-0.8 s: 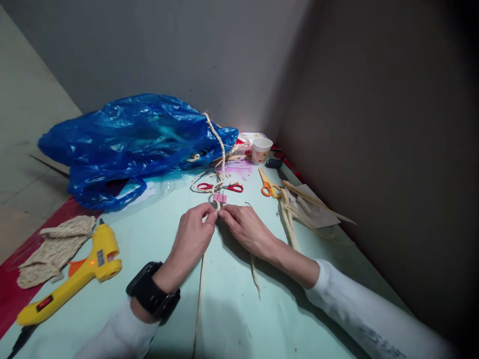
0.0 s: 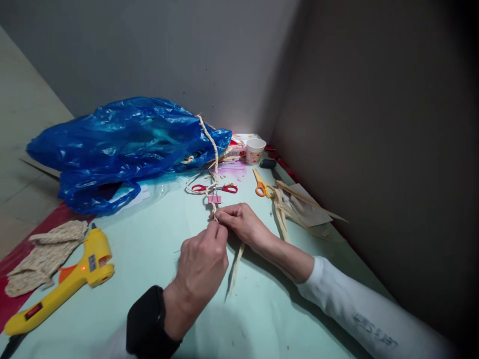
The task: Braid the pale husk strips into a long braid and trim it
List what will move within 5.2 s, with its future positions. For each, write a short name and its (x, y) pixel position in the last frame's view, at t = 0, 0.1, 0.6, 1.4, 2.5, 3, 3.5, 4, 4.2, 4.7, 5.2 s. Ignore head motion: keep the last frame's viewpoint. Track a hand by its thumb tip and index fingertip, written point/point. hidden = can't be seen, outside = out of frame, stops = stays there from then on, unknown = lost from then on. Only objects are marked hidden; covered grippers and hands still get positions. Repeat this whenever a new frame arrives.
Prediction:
left hand: (218, 235)/(223, 235) (219, 242)/(227, 238) (224, 219)/(222, 213) (219, 214)/(222, 225) (222, 219)/(219, 223) (217, 222)/(220, 225) (214, 220)/(222, 221) (224, 235)/(232, 238) (227, 226)/(226, 236) (227, 221)/(224, 230) (233, 215)/(230, 225)
right hand: (216, 214)/(222, 229) (215, 213)/(216, 226) (218, 210)/(224, 223) (230, 219)/(227, 223) (215, 246)/(213, 243) (217, 213)/(220, 227) (217, 215)/(223, 231) (216, 213)/(213, 221) (220, 214)/(218, 220) (224, 213)/(227, 220) (218, 217)/(224, 224)

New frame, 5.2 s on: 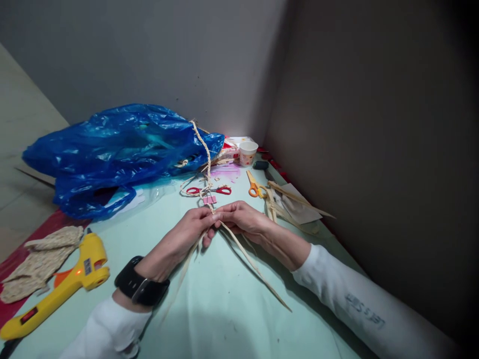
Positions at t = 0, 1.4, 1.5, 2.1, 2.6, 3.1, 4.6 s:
pale husk strip: (270, 208) (270, 208) (270, 208) (270, 208) (295, 220) (286, 210) (243, 252)
left hand: (225, 215)/(223, 225) (218, 215)/(211, 225) stops
right hand: (210, 217)/(216, 224) (237, 218)/(237, 225) (252, 201)/(251, 209) (288, 182)/(284, 188) (277, 192)/(276, 197) (260, 190)/(257, 186) (224, 219)/(231, 227)

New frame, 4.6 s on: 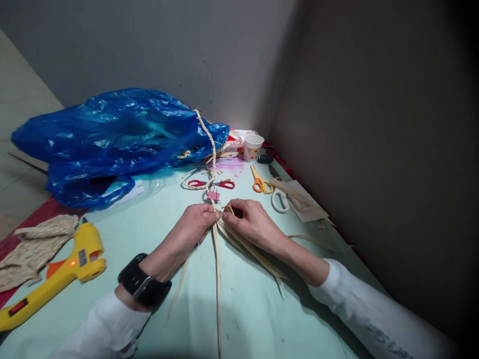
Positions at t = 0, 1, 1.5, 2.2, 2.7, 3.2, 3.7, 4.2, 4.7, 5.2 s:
pale husk strip: (251, 249) (229, 223) (239, 245) (243, 249) hidden hidden hidden hidden hidden hidden
pale husk strip: (303, 237) (301, 238) (428, 184) (325, 205) stops
right hand: (228, 213)/(235, 222) (229, 200)/(227, 208) (405, 115)/(388, 110) (308, 182)/(303, 177) (227, 216)/(225, 222) (233, 212)/(229, 213) (236, 224)/(228, 225) (227, 217)/(223, 222) (232, 221)/(229, 222) (220, 230)/(214, 227)

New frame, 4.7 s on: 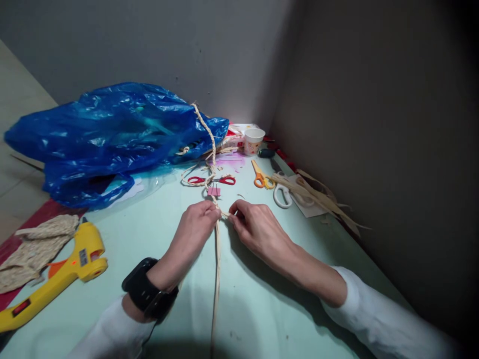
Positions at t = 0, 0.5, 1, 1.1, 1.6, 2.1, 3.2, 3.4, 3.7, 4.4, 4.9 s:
left hand: (221, 213)/(215, 225) (219, 215)/(218, 223) (219, 214)/(218, 219) (219, 214)/(218, 220) (217, 213)/(215, 207) (215, 217)/(217, 211) (212, 206)/(211, 216) (224, 215)/(218, 218) (224, 213)/(218, 219) (216, 217)/(219, 221) (218, 219)/(217, 207)
right hand: (234, 217)/(230, 219) (221, 227)/(215, 225) (225, 205)/(222, 208) (219, 210)/(218, 213) (215, 215)/(213, 229) (217, 215)/(213, 227) (215, 213)/(213, 222) (215, 214)/(213, 226) (223, 217)/(220, 229) (212, 242)/(211, 242) (214, 211)/(216, 228)

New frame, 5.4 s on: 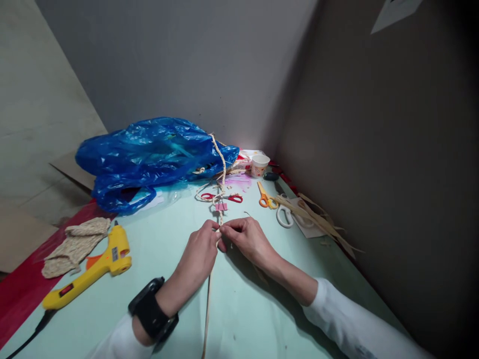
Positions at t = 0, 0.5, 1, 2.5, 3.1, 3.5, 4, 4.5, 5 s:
left hand: (221, 231)/(226, 234) (218, 233)/(220, 243) (226, 243)/(228, 247) (224, 236)/(211, 239) (225, 238)/(223, 243) (220, 237)/(215, 252) (223, 230)/(220, 245) (229, 238)/(224, 241) (226, 242)/(217, 248)
right hand: (223, 227)/(224, 247) (224, 229)/(222, 243) (223, 228)/(221, 236) (222, 247)/(221, 254) (220, 231)/(227, 245) (224, 231)/(226, 246) (225, 235)/(227, 242) (226, 236)/(229, 252) (236, 243)/(232, 248)

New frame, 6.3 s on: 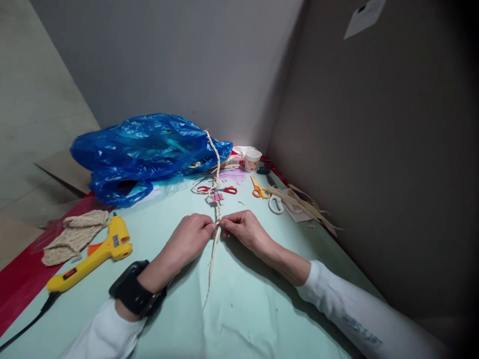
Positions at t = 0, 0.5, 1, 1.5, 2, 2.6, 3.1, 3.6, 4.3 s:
left hand: (216, 225)/(212, 239) (219, 220)/(215, 236) (226, 225)/(223, 234) (220, 230)/(214, 237) (224, 231)/(214, 234) (220, 228)/(210, 240) (226, 244)/(224, 254) (224, 225)/(222, 234) (220, 233)/(212, 238)
right hand: (221, 222)/(225, 236) (220, 220)/(218, 228) (222, 224)/(222, 236) (231, 241)/(228, 243) (221, 235)/(222, 237) (220, 224)/(227, 239) (220, 224)/(222, 237) (219, 226)/(222, 237) (230, 235)/(227, 240)

